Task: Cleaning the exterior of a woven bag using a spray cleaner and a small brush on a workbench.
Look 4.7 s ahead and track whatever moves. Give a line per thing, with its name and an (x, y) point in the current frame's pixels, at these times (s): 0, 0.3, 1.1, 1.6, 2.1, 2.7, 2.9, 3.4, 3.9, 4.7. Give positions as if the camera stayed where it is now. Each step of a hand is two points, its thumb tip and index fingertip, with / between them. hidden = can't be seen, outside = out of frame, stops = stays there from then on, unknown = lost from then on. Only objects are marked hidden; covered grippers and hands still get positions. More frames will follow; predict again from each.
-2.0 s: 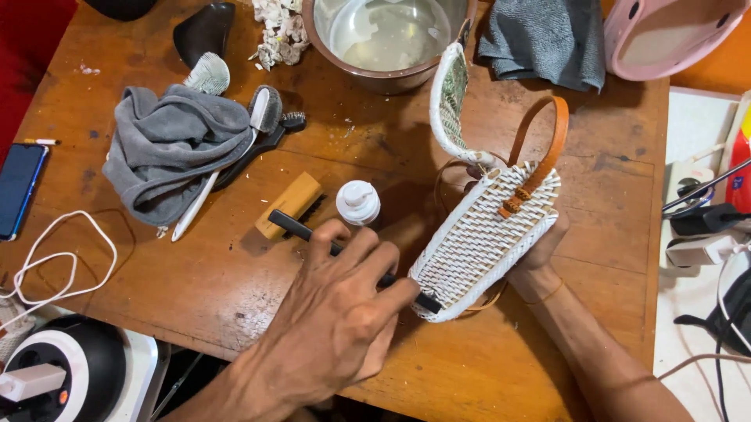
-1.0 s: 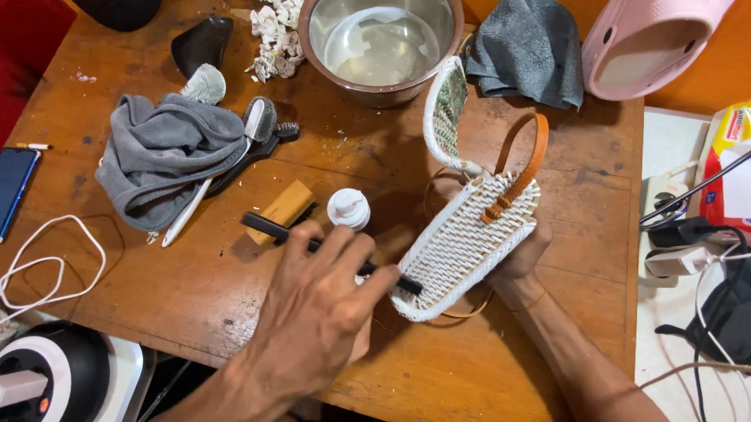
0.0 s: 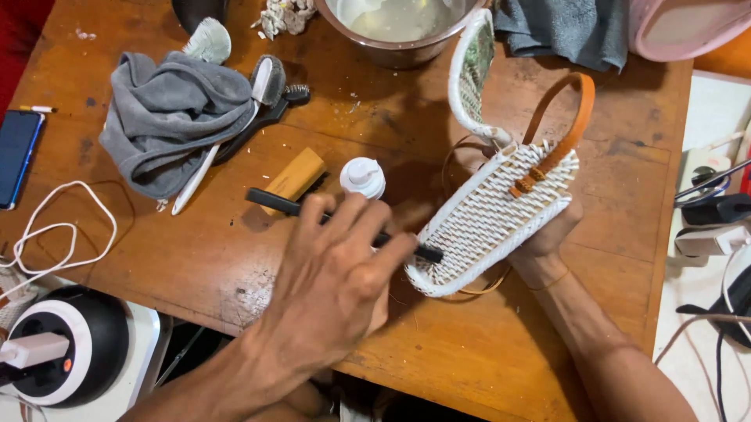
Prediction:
white woven bag with leather strap: (493, 219) (490, 220) (495, 230) (503, 236) (489, 228) (490, 234) (490, 227) (502, 227) (496, 226) (494, 219)
slim black brush: (345, 225) (330, 224) (354, 228) (391, 242) (349, 231) (348, 227) (341, 220) (375, 243) (337, 223) (339, 223)
left hand: (386, 258)/(403, 241) (382, 253)/(399, 230) (400, 260)/(418, 242) (428, 265)/(449, 253) (409, 252)/(418, 233) (405, 249)/(415, 234) (399, 246)/(407, 226) (418, 262)/(426, 259) (377, 263)/(390, 247) (385, 272)/(387, 257)
right hand: (549, 188)/(526, 157) (540, 184)/(520, 166) (546, 189)/(523, 168) (544, 184)/(496, 148) (549, 179)/(500, 144) (529, 205)/(496, 180) (530, 207)/(496, 182) (533, 212)/(497, 188) (535, 223)/(497, 197) (558, 188)/(505, 156)

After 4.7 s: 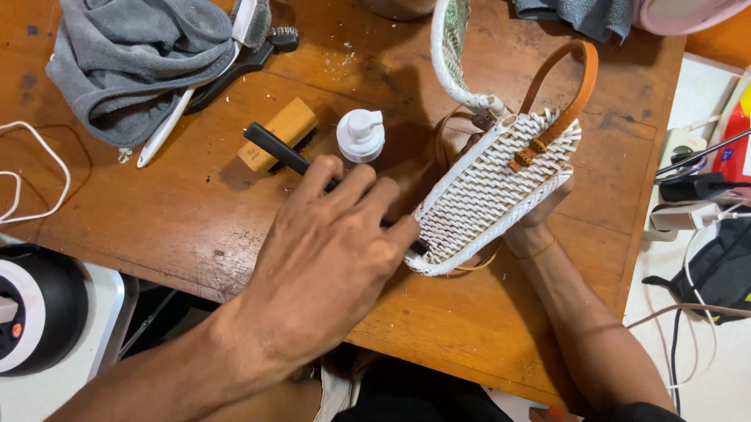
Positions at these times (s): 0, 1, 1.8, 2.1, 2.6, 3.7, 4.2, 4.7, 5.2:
white woven bag with leather strap: (493, 193) (494, 194) (494, 195) (497, 191) (513, 192) (509, 198) (514, 202) (507, 195) (511, 190)
slim black brush: (336, 190) (332, 218) (350, 217) (349, 213) (315, 232) (417, 254) (451, 273) (441, 282) (420, 279)
small white tissue wad: hidden hidden hidden hidden (373, 223) (484, 225) (525, 238) (515, 264) (490, 270)
left hand: (385, 247)/(388, 231) (374, 247)/(393, 231) (392, 226)/(428, 208) (398, 226)/(424, 201) (339, 246)/(358, 207) (449, 231)/(476, 213) (501, 244)/(514, 234) (491, 265)/(494, 264) (451, 268)/(479, 260)
right hand: (564, 165)/(512, 126) (559, 167)/(527, 145) (557, 168)/(533, 161) (553, 165)/(532, 154) (572, 152)/(532, 126) (562, 160)/(521, 138) (552, 158)/(511, 139) (542, 156)/(503, 141) (523, 158)/(500, 147)

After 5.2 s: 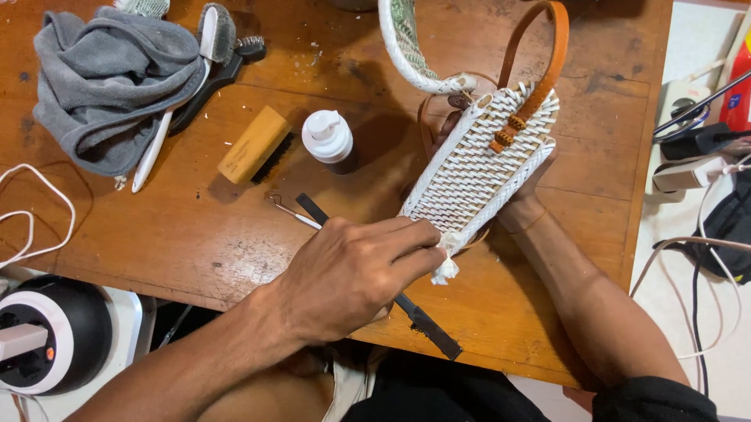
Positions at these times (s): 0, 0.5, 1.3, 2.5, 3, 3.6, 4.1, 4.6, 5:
slim black brush: (378, 277) (353, 269) (361, 267) (349, 251) (358, 288) (380, 306) (341, 259) (369, 279) (370, 289)
small white tissue wad: (446, 260) (422, 240) (419, 243) (384, 222) (405, 263) (404, 242) (406, 237) (424, 265) (419, 268)
left hand: (409, 262)/(435, 252) (393, 230)/(420, 221) (376, 236)/(396, 239) (382, 237)/(381, 221) (378, 261)/(386, 251) (385, 288)/(397, 277) (397, 238)/(402, 215) (383, 264)/(404, 250) (393, 269)/(395, 271)
right hand: (488, 135)/(464, 127) (489, 162)/(470, 156) (491, 190)/(471, 185) (537, 126)/(512, 120) unknown

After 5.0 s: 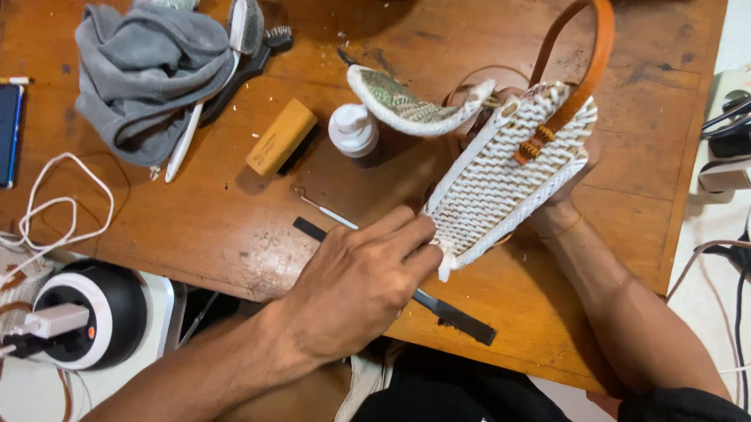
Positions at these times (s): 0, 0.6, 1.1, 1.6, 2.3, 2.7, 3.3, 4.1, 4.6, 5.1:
white woven bag with leather strap: hidden (505, 165) (506, 171) (515, 163) (513, 178) (520, 173) (520, 170) (527, 159) (529, 188) (510, 202)
slim black brush: (394, 280) (394, 259) (391, 278) (380, 262) (372, 260) (407, 241) (324, 243) (320, 244) (325, 248) (319, 244)
small white tissue wad: (445, 260) (451, 245) (456, 263) (448, 231) (437, 217) (485, 198) (393, 211) (401, 197) stops
left hand: (417, 261)/(419, 263) (401, 241)/(431, 238) (430, 256)/(427, 259) (384, 243)/(423, 227) (412, 243)/(442, 209) (448, 202)/(465, 189) (379, 230)/(384, 198) (372, 240)/(380, 224) (371, 250)/(387, 229) (368, 249)/(383, 224)

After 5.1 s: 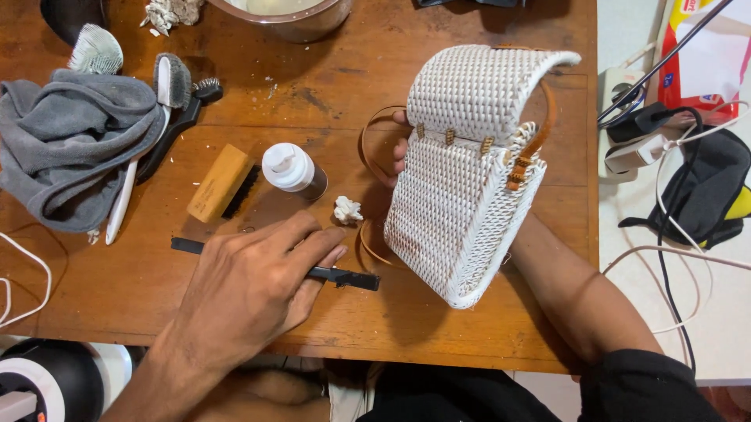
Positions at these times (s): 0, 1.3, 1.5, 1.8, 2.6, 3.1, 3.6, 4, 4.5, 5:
white woven bag with leather strap: (460, 205) (442, 206) (466, 197) (453, 193) (448, 204) (444, 209) (455, 189) (440, 202) (440, 216) (522, 239)
slim black brush: (276, 263) (251, 253) (266, 244) (315, 246) (292, 288) (399, 260) (423, 258) (385, 266) (373, 229) (440, 240)
small white tissue wad: (347, 211) (347, 211) (347, 211) (347, 211) (340, 241) (461, 175) (462, 187) (452, 180) (438, 192) (538, 270)
left hand: (324, 261)/(334, 235) (305, 240)/(308, 225) (318, 222)/(320, 199) (355, 233)/(369, 203) (337, 264)/(344, 246) (439, 199)/(458, 179) (469, 209)/(484, 207) (446, 201)/(455, 184) (436, 216)/(449, 142) (543, 227)/(522, 254)
right hand: (498, 176)/(463, 167) (513, 152)/(464, 142) (489, 148)/(431, 141) (468, 149)/(409, 144) (488, 115)/(431, 114) (501, 134)/(435, 109) (498, 145)/(448, 108) (502, 132)/(445, 107) (525, 148)/(455, 124) (605, 99)/(500, 113)

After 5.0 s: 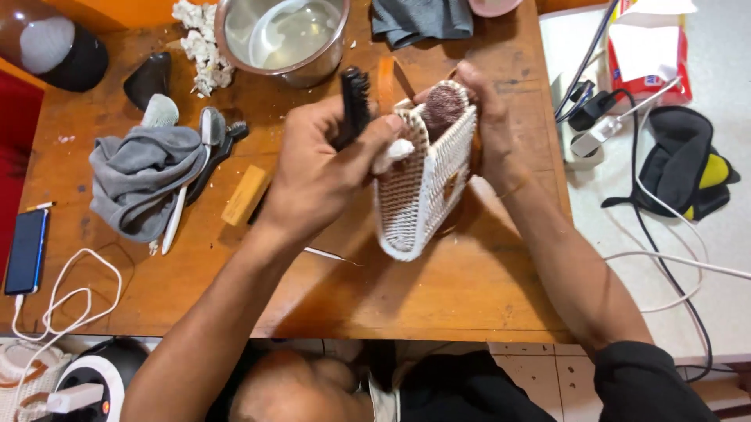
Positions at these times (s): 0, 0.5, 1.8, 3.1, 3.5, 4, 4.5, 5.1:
white woven bag with leather strap: (425, 170) (419, 186) (442, 237) (468, 240) (456, 255) (489, 277) (470, 261) (485, 230)
slim black brush: (334, 143) (368, 147) (372, 213) (310, 163) (331, 182) (285, 142) (291, 160) (281, 153)
small white tissue wad: (395, 154) (409, 155) hidden hidden hidden (337, 119) hidden hidden
left hand: (395, 129)/(389, 149) (411, 138)/(423, 143) (402, 194)/(409, 156) (336, 119)/(331, 142) (374, 139)/(352, 157) (330, 107)/(311, 142) (330, 104)/(311, 132) (317, 92)/(303, 130)
right hand: (463, 73)/(415, 102) (419, 185)/(419, 125) (422, 221)/(416, 142) (458, 220)/(430, 200) (420, 235)/(434, 247) (575, 280)/(542, 306) (504, 254)/(480, 141) (509, 189)/(480, 138)

